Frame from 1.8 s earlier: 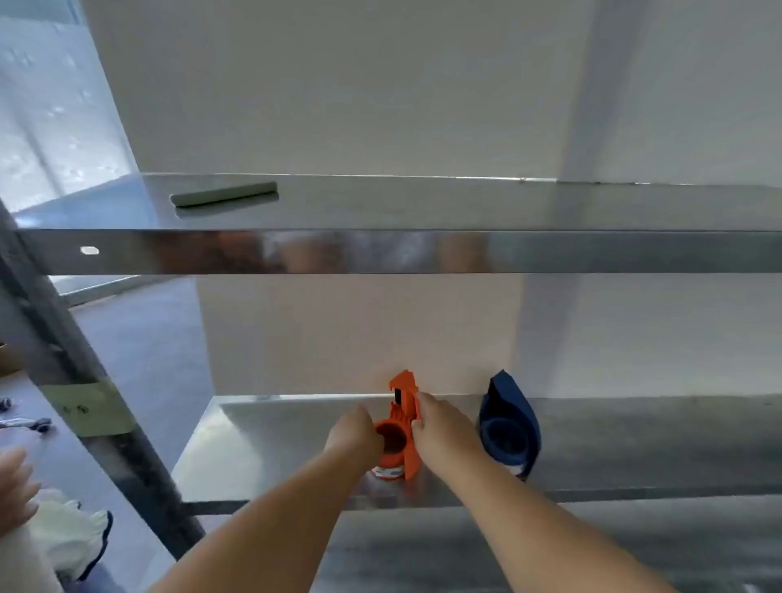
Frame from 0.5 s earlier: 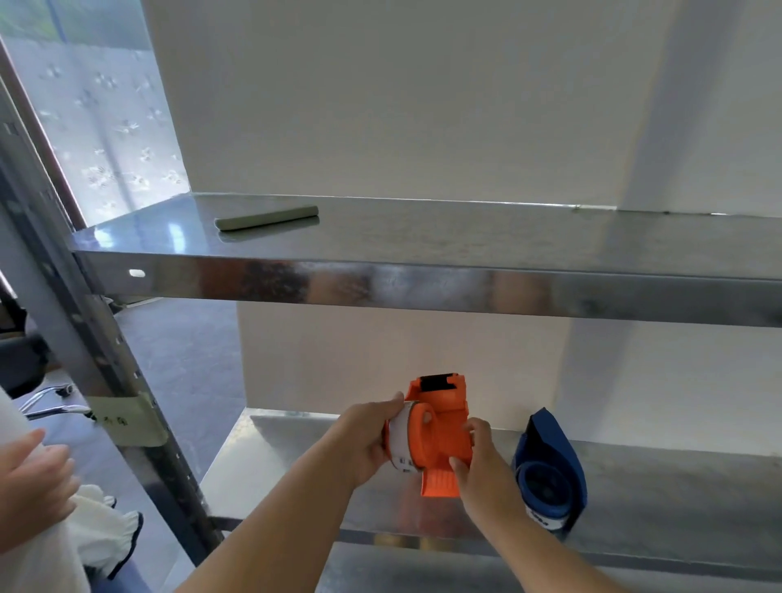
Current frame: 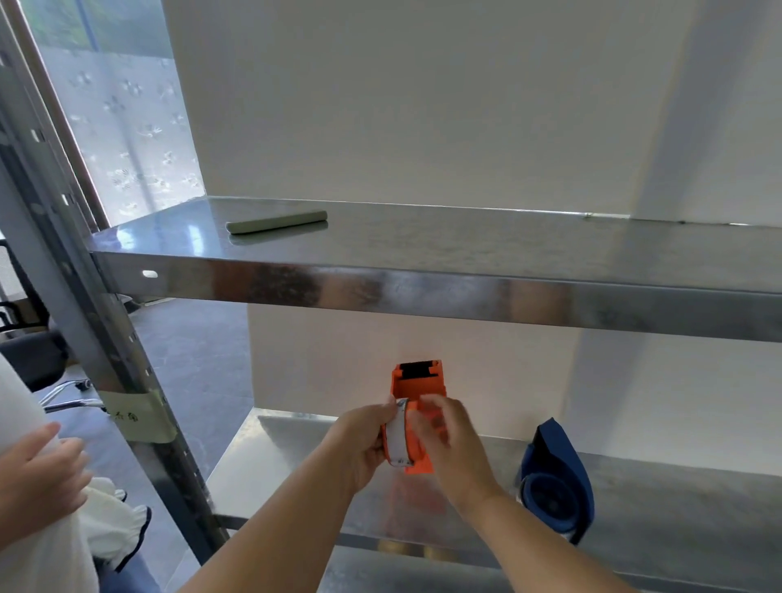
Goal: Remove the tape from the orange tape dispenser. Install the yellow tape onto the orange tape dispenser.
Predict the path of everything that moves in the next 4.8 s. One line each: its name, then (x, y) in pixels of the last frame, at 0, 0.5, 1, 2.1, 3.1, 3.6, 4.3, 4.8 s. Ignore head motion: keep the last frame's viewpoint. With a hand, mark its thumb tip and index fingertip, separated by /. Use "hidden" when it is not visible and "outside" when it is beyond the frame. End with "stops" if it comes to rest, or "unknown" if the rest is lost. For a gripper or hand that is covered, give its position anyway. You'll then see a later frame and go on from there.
orange tape dispenser: (418, 410) (407, 420) (389, 430) (388, 471) (375, 467) stops
thin white tape roll: (397, 433) (392, 439) (454, 454) (467, 472) stops
left hand: (398, 403)/(408, 411) (388, 411)/(396, 420) (361, 414)/(372, 420) (360, 470)/(354, 467) (432, 430)/(441, 411) outside outside outside
right hand: (408, 412)/(414, 399) (378, 476)/(393, 406) (444, 472)/(464, 418) (424, 451)/(412, 447) (471, 434)/(467, 430) outside outside outside

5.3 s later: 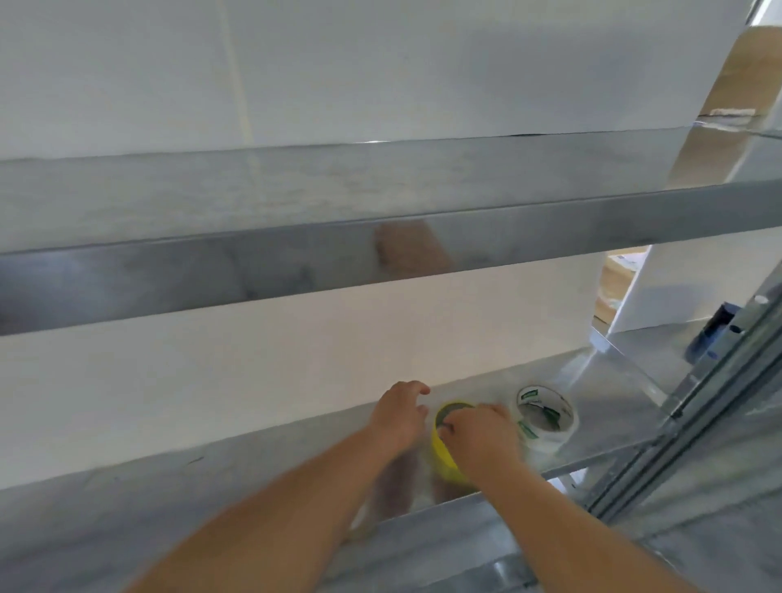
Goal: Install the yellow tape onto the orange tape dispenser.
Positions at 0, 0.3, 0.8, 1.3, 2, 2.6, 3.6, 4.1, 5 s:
yellow tape roll: (452, 433) (438, 415) (177, 454) outside outside outside outside outside outside
left hand: (423, 406)/(424, 388) (402, 405)/(398, 392) (121, 440)/(157, 448) outside outside outside outside outside outside
right hand: (449, 418)/(450, 427) (429, 423)/(432, 430) (171, 514)/(168, 511) outside outside outside outside outside outside

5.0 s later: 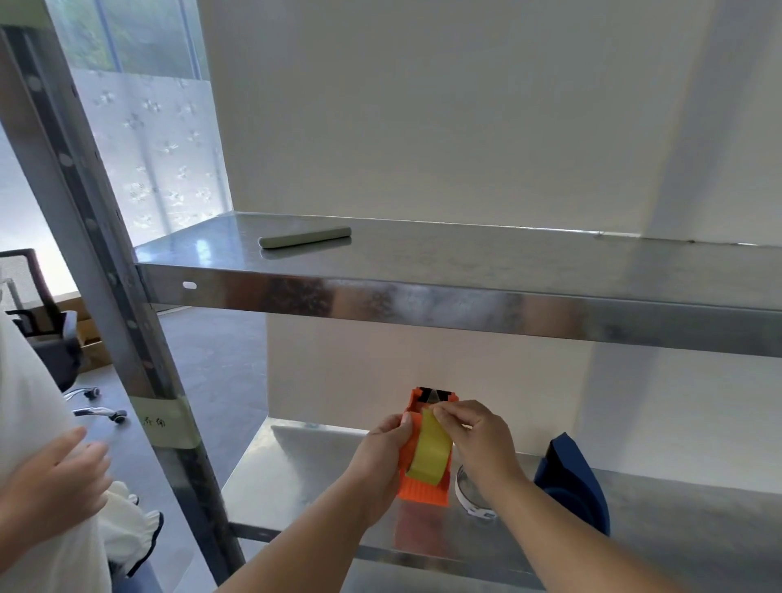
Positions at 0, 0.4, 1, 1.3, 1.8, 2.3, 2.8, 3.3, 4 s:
orange tape dispenser: (419, 452) (433, 453) (441, 407) (437, 408) (426, 419) (423, 425) stops
yellow tape roll: (430, 446) (431, 438) (437, 423) (431, 429) (415, 458) (407, 465) (405, 470) (396, 464) (397, 469)
left hand: (415, 422)/(431, 425) (452, 427)/(444, 421) (452, 435)/(443, 419) (447, 456)/(440, 430) (444, 457)/(439, 437) (439, 433)/(429, 434) (441, 472)/(433, 459) (419, 474)/(418, 476) (426, 453)/(421, 455)
right hand: (438, 407)/(431, 404) (434, 396)/(426, 396) (453, 366)/(446, 367) (453, 357)/(450, 368) (439, 372)/(435, 379) (448, 366)/(446, 375) (449, 353)/(444, 365) (437, 371)/(434, 378) (456, 382)/(424, 396)

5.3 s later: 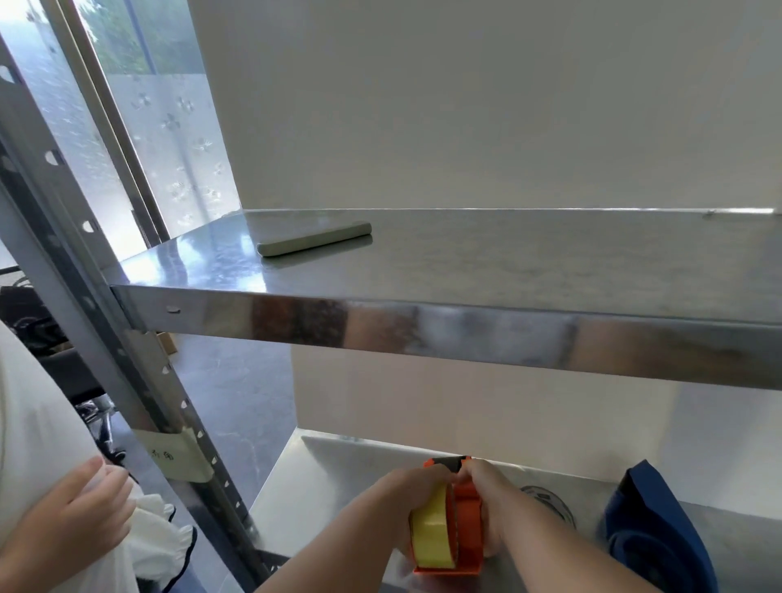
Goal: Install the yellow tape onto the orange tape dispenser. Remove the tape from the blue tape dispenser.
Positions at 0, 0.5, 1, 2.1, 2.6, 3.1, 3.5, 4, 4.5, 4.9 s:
yellow tape roll: (431, 526) (438, 511) (442, 516) (450, 519) stops
blue tape dispenser: (655, 538) (655, 538) (655, 538) (679, 550) (707, 534) (737, 533) (760, 542) (738, 517) (694, 508) (721, 508)
white tape roll with blue print: outside outside outside outside (631, 553) (630, 537) (645, 545) (679, 540) (761, 546) (759, 563)
left hand: (468, 495)/(462, 517) (471, 465)/(457, 479) (461, 447)/(446, 478) (607, 499)/(612, 483) (631, 494)/(638, 519) (645, 467)/(676, 509) (660, 475)/(704, 527) (657, 477)/(664, 507) (627, 465)/(639, 495) (627, 468)/(659, 495)
right hand: (456, 496)/(445, 494) (466, 469)/(482, 463) (473, 466)/(464, 477) (673, 531)/(664, 512) (709, 524)/(684, 500) (712, 515)/(702, 496) (726, 534)/(708, 483) outside/(674, 492) outside/(732, 489) (758, 575)/(763, 522)

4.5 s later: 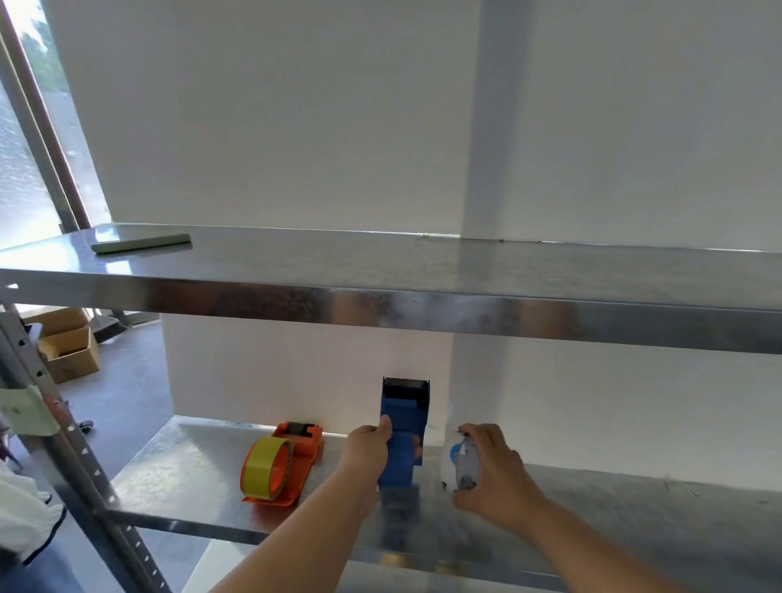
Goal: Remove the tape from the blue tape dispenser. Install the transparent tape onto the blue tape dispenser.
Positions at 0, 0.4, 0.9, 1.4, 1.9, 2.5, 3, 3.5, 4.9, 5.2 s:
blue tape dispenser: (403, 432) (418, 432) (427, 452) (429, 496) (433, 499) (429, 488) stops
white tape roll with blue print: (464, 463) (492, 488) (500, 488) (507, 489) stops
left hand: (388, 414)/(400, 438) (390, 416)/(408, 435) (393, 434)/(406, 446) (402, 492)/(396, 502) (406, 487)/(398, 481) (558, 456)/(549, 428) outside outside outside outside
right hand: (445, 497)/(456, 428) (484, 494)/(502, 460) (448, 437)/(455, 433) (472, 480)/(464, 470) (450, 469)/(460, 461) (602, 456)/(596, 446) outside outside outside outside

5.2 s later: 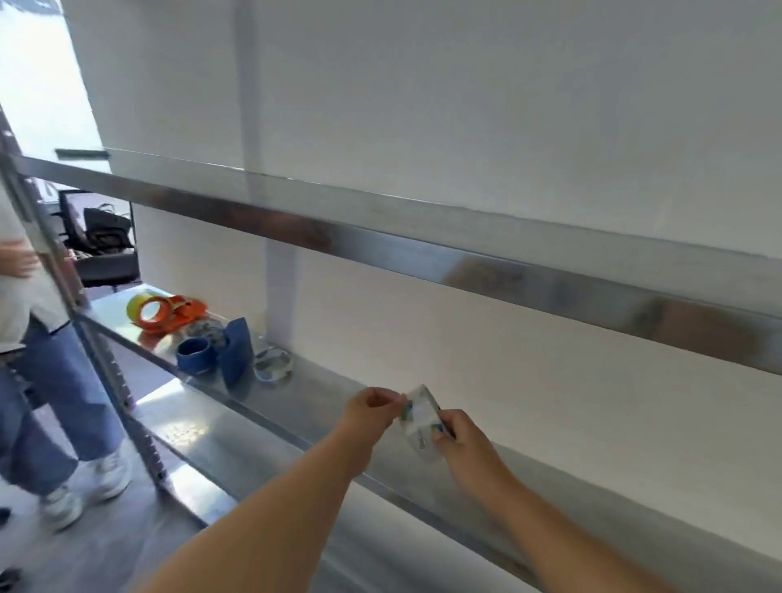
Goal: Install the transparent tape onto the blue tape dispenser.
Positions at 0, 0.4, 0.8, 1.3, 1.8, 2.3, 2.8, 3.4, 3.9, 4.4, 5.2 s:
blue tape dispenser: (217, 353) (217, 353) (217, 353) (217, 353) (217, 353) (217, 353) (217, 353) (219, 354) (202, 324) (206, 296) (194, 274)
transparent tape roll with green print: (423, 421) (245, 388) (191, 344) (195, 305) (187, 290) (175, 298) (192, 311) (193, 329) (193, 318) (178, 292) (171, 285)
left hand: (406, 402)/(401, 403) (236, 339)/(238, 344) (175, 296)/(178, 300) (185, 268)/(184, 271) (192, 273)/(186, 265) (190, 275)/(183, 268) (196, 325)/(199, 330) (201, 328)/(202, 332) (204, 290)/(198, 300) (194, 275)/(197, 287) (176, 274)/(184, 275)
right hand: (434, 427)/(427, 423) (238, 352)/(255, 339) (185, 315)/(186, 312) (184, 279)/(190, 283) (193, 267)/(194, 269) (190, 273)/(193, 273) (211, 288)/(215, 291) (214, 305)/(217, 313) (214, 296)/(217, 301) (198, 271)/(200, 273) (204, 258)/(204, 261)

